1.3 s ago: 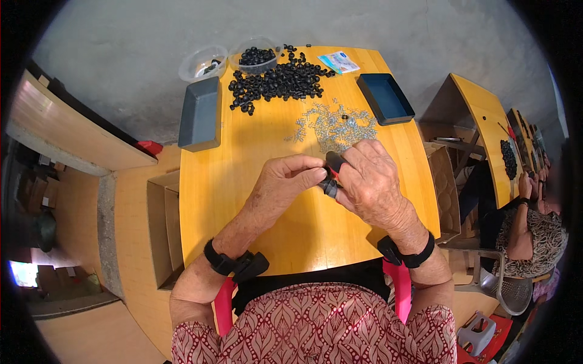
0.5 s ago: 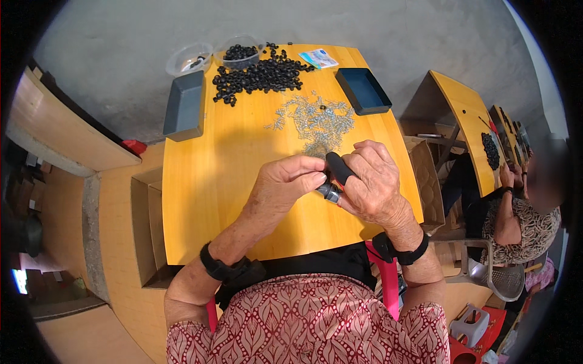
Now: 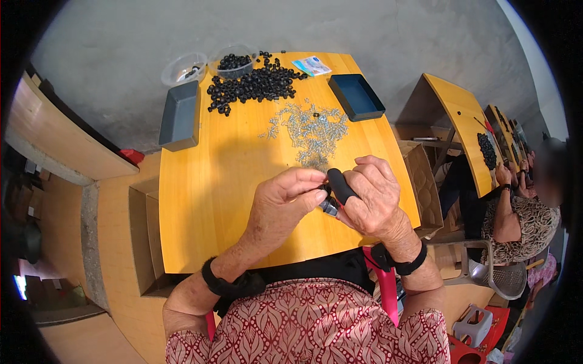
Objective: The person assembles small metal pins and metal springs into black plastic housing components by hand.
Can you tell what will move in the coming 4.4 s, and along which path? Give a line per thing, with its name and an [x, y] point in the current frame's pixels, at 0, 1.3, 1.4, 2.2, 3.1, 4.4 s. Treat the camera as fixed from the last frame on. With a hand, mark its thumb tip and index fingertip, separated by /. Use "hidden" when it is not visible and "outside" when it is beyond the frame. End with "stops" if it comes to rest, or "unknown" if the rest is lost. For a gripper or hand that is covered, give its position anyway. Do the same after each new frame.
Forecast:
right hand: [338, 202]/[347, 196] [342, 195]/[345, 183] [341, 196]/[344, 183] [332, 200]/[335, 185] stops

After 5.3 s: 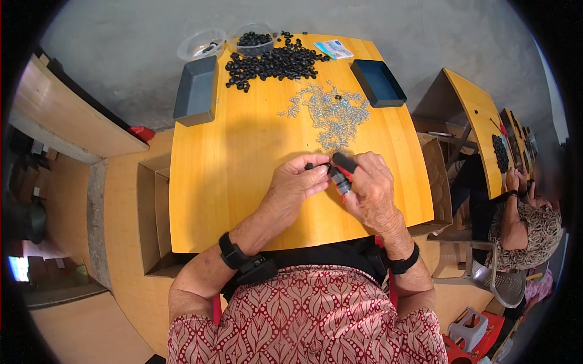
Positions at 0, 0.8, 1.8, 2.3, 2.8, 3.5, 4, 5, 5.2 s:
round black plastic housing: [310, 167] [306, 160] [317, 156] [321, 158] [332, 175] [339, 172] [348, 175] [337, 184] [341, 184]
small black plastic insert: [329, 167] hidden hidden [351, 178] hidden hidden [367, 172] hidden hidden
left hand: [323, 167]/[327, 157] [321, 168]/[323, 143] [316, 161]/[321, 147] [320, 163]/[323, 153] [332, 180]/[332, 170] [337, 178]/[340, 163] [346, 181]/[350, 167] [330, 189]/[336, 178] [333, 188]/[341, 178]
right hand: [340, 180]/[343, 168] [318, 163]/[322, 150] [357, 176]/[361, 167] [361, 182]/[362, 170] [358, 182]/[357, 172] [376, 177]/[382, 158] [372, 183]/[378, 164] [346, 193]/[350, 174] [351, 196]/[355, 176]

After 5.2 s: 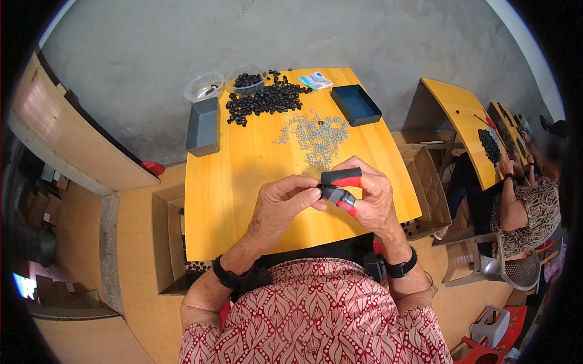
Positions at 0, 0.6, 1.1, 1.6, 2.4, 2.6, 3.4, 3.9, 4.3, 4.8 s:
round black plastic housing: [321, 188] [327, 193] [326, 191] [325, 191] [322, 192] [322, 188] [318, 194] [312, 193] [308, 191] [311, 188]
left hand: [315, 192]/[321, 185] [325, 197]/[328, 188] [323, 199]/[326, 185] [322, 197]/[325, 185] [318, 197]/[323, 186] [318, 194]/[323, 183] [314, 196]/[318, 190] [307, 195]/[310, 189] stops
right hand: [329, 196]/[330, 179] [339, 190]/[339, 177] [339, 192]/[338, 180] [336, 192]/[337, 182] [332, 201]/[334, 189] [332, 196]/[335, 185] [325, 203]/[330, 194] [318, 213]/[320, 200] [334, 258]/[333, 234] [340, 272]/[343, 259]

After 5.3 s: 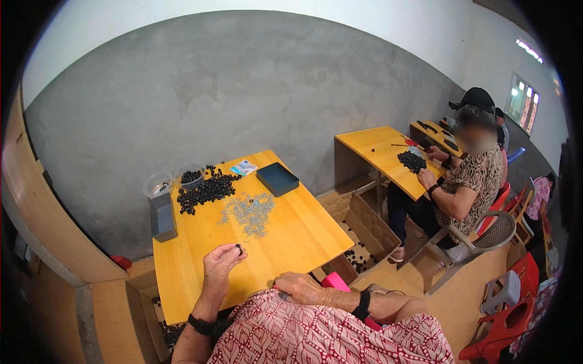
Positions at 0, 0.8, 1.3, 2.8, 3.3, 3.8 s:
round black plastic housing: [239, 248] [239, 250] [239, 250] [255, 248] stops
left hand: [236, 251]/[239, 248] [236, 251]/[239, 248] [236, 251]/[239, 247] [254, 252]/[259, 246] stops
right hand: [286, 296]/[276, 288] [276, 316]/[266, 310] [267, 315]/[257, 309] [263, 251]/[258, 239] [266, 255]/[260, 241] [265, 253]/[262, 241]

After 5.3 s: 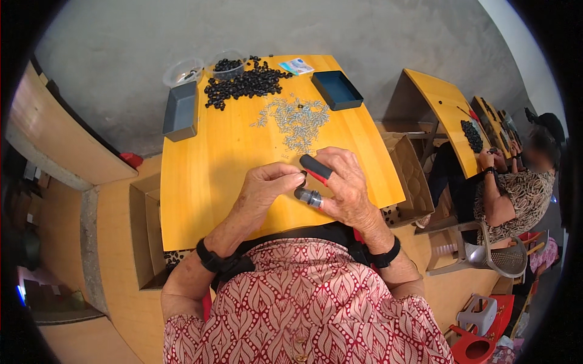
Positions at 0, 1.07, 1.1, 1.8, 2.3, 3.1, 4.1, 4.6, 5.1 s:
right hand: [309, 191]/[309, 165] [307, 189]/[313, 170] [307, 190]/[313, 171] [301, 190]/[306, 172] [306, 187]/[313, 168] [300, 189]/[309, 179] [294, 184]/[301, 170] [295, 181]/[298, 156] [301, 181]/[304, 160]

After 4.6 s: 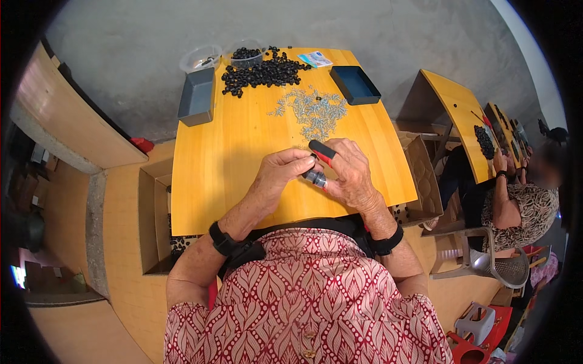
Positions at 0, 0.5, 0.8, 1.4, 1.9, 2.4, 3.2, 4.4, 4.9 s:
right hand: [312, 172]/[317, 147] [318, 172]/[323, 151] [318, 176]/[322, 155] [318, 179]/[318, 159] [315, 178]/[318, 155] [313, 176]/[317, 156] [311, 178]/[317, 160] [313, 177]/[320, 160] [312, 177]/[319, 156]

